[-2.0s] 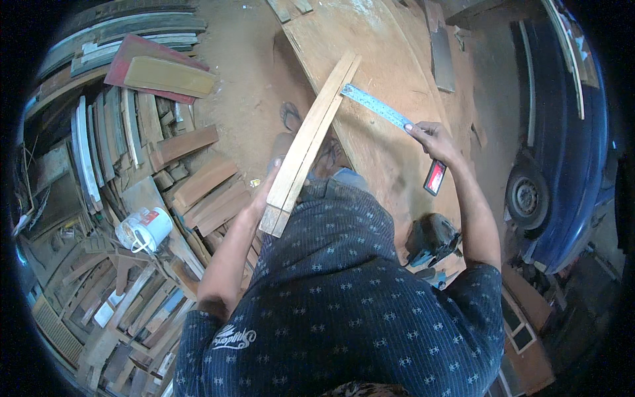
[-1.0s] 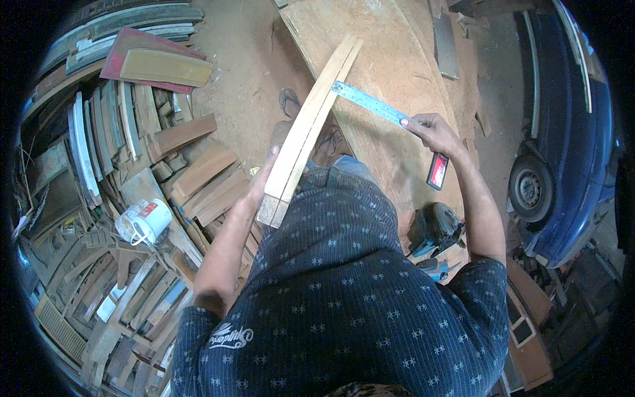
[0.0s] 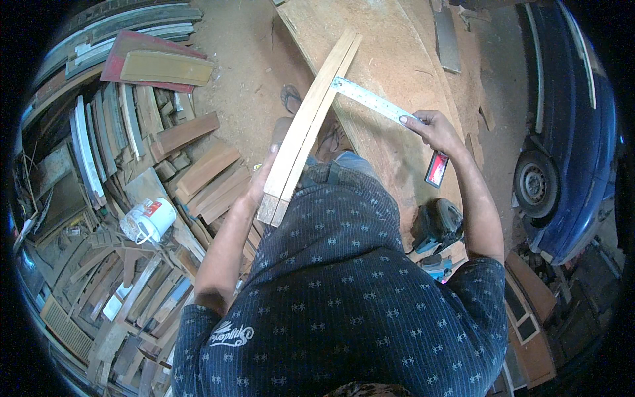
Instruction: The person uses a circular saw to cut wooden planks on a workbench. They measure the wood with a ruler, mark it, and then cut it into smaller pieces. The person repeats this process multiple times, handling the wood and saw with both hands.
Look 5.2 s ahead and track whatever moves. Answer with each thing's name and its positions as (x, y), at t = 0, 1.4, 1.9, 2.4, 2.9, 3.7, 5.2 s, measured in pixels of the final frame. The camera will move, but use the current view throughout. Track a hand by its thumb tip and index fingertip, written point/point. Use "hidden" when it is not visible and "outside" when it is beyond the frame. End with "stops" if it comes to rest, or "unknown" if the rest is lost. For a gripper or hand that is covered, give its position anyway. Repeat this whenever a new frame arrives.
long pale wooden beam: (307, 122) (306, 121) (306, 119) (329, 77) outside (303, 16) (338, 63)
metal try square with red-labelled handle: (386, 107) (385, 107) (403, 97) (413, 121) stops
left hand: (272, 146)/(297, 151) (272, 145)/(297, 147) (273, 135)/(304, 142) (296, 64)/(344, 83) (244, 34)/(274, 43) (227, 96)/(232, 103) (307, 131)/(303, 131)
right hand: (402, 121)/(410, 127) (401, 121)/(410, 129) (417, 118)/(419, 130) (336, 93)/(357, 61) (328, 44)/(351, 24) (314, 52)/(335, 40) (413, 221)/(408, 215)

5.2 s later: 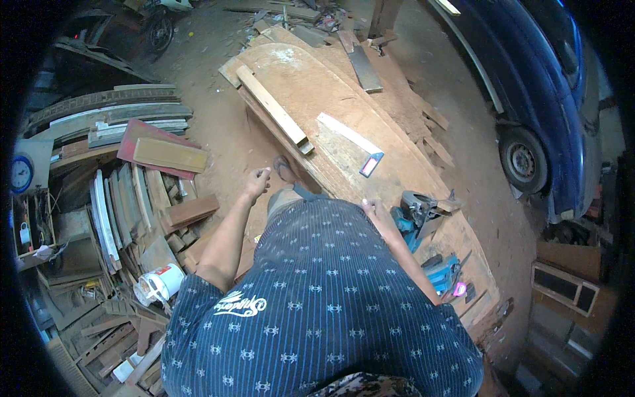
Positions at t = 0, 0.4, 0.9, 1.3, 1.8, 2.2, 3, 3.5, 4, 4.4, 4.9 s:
long pale wooden beam: (275, 109) (275, 109) (270, 108) (272, 103) (274, 100) (274, 101) (287, 104) (279, 97) stops
metal try square with red-labelled handle: (357, 139) (357, 139) (357, 139) (357, 139) (357, 139) (357, 139) (357, 139) (357, 139) (360, 139) (376, 134) (376, 134)
blue circular saw: (419, 216) (419, 216) (419, 216) (419, 216) (419, 216) (419, 216) (419, 216) (419, 216) (419, 216) (419, 216) (435, 220)
left hand: (269, 169)/(269, 173) (263, 173)/(259, 173) (297, 132)/(298, 130) (303, 125)/(304, 124) (305, 123)/(306, 122) (297, 117)/(299, 115) (311, 121)/(313, 120) (297, 115)/(305, 104) (253, 210)/(245, 196) (274, 181)/(272, 184) (285, 149)/(284, 147)
right hand: (366, 202)/(369, 207) (359, 199)/(364, 201) (372, 208)/(377, 212) (373, 204)/(377, 214) (364, 197)/(369, 203) (359, 195)/(367, 203) (367, 200)/(372, 209) (364, 186)/(369, 196) (368, 166)/(378, 158) (382, 212)/(390, 210) (412, 217)/(420, 218)

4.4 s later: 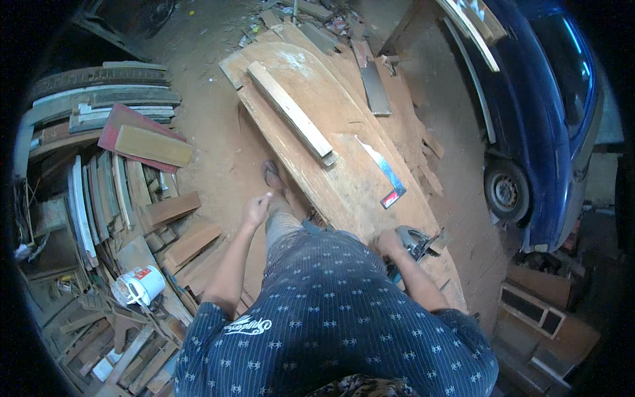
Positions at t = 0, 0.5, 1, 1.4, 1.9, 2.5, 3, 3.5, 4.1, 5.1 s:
blue circular saw: (414, 246) (423, 258) (397, 234) (357, 164) (361, 192) (343, 190) (336, 184) (330, 178) (325, 168) (310, 154)
left hand: (271, 199)/(268, 200) (292, 173)/(290, 169) (373, 187)/(362, 202) (337, 111)/(322, 115) (343, 159)/(339, 166) (325, 169)/(319, 173) (317, 159)/(318, 153) (315, 155)/(311, 162) (311, 147)/(306, 155) (296, 135)/(293, 142)
right hand: (375, 242)/(382, 241) (403, 252)/(410, 253) (405, 259)/(407, 251) (371, 192)/(375, 181) (368, 219)/(370, 202) (339, 208)/(348, 201) (331, 199)/(340, 195) (328, 193)/(336, 186) (323, 181)/(331, 178) (306, 167)/(316, 163)

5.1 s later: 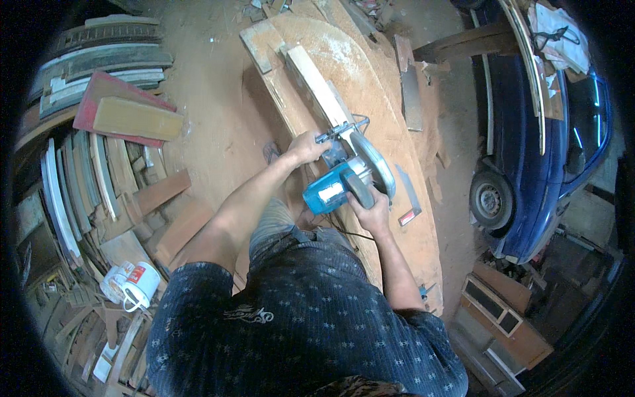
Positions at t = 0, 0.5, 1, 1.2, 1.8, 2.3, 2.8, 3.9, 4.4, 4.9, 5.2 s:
blue circular saw: (349, 176) (343, 162) (336, 151) (335, 148) (327, 137) (319, 125) (309, 108) (282, 63) (291, 67) (431, 246) (443, 254)
left hand: (330, 144)/(322, 149) (324, 134)/(316, 138) (315, 123)/(311, 128) (314, 118)/(309, 126) (307, 108)/(300, 113) (299, 97)/(292, 104) (291, 83)/(285, 90) (265, 46)/(263, 51) (270, 39)/(267, 42) (325, 184)/(317, 176) (312, 201)/(305, 197)
right hand: (349, 196)/(357, 190) (342, 182)/(351, 177) (333, 169)/(342, 164) (330, 166)/(339, 160) (323, 152)/(331, 146) (311, 137)/(321, 133) (301, 119)/(312, 117) (264, 66)/(281, 66) (282, 78)/(296, 74) (454, 261)/(450, 241) (442, 247)/(443, 236)

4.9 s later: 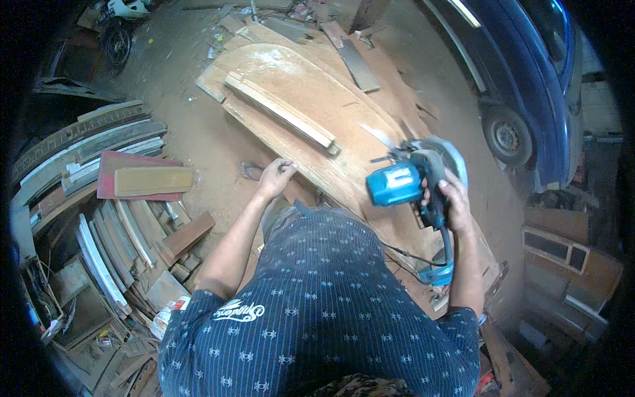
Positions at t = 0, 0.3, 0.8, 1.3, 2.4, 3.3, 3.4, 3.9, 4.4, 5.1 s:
blue circular saw: (417, 179) (455, 193) (418, 199) (432, 202) (433, 202) (431, 201) (431, 203) (426, 205) (457, 207) (366, 180)
left hand: (295, 166)/(290, 164) (296, 189)/(291, 188) (314, 142)/(320, 125) (316, 139)/(318, 131) (439, 211)/(423, 214) (436, 213)/(419, 214) (437, 215)/(420, 215) (378, 185)/(370, 189) (374, 171)/(371, 176) (341, 159)/(337, 163)
right hand: (440, 179)/(430, 162) (444, 183)/(442, 173) (392, 220)/(391, 219) (414, 218)/(400, 222) (421, 224)/(429, 223) (429, 222)/(419, 224) (429, 225)/(422, 223) (396, 229)/(402, 226) (438, 211)/(445, 201) (377, 209)/(377, 190)

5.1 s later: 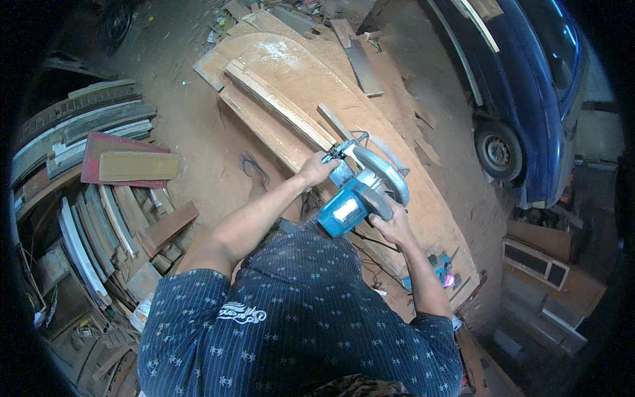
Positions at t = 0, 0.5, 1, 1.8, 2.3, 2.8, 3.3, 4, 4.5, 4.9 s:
long pale wooden beam: (282, 111) (282, 111) (282, 111) (282, 111) (282, 111) (282, 111) (282, 111) (282, 111) (282, 111) (372, 184)
blue circular saw: (363, 189) (349, 179) (343, 173) (333, 169) (337, 167) (333, 167) (333, 167) (333, 168) (416, 230) (489, 275)
left hand: (338, 163)/(333, 166) (325, 159)/(321, 163) (317, 151)/(314, 155) (310, 147)/(305, 154) (310, 146)/(306, 150) (306, 139)/(302, 147) (305, 140)/(299, 143) (296, 139)/(294, 146) (340, 187)/(339, 184) (407, 202)/(390, 194)
right hand: (372, 219)/(373, 199) (353, 201)/(359, 194) (346, 191)/(352, 186) (335, 188)/(342, 178) (336, 188)/(343, 177) (334, 188)/(341, 177) (333, 189)/(341, 178) (327, 191)/(337, 178) (419, 245)/(425, 230) (503, 276)/(503, 264)

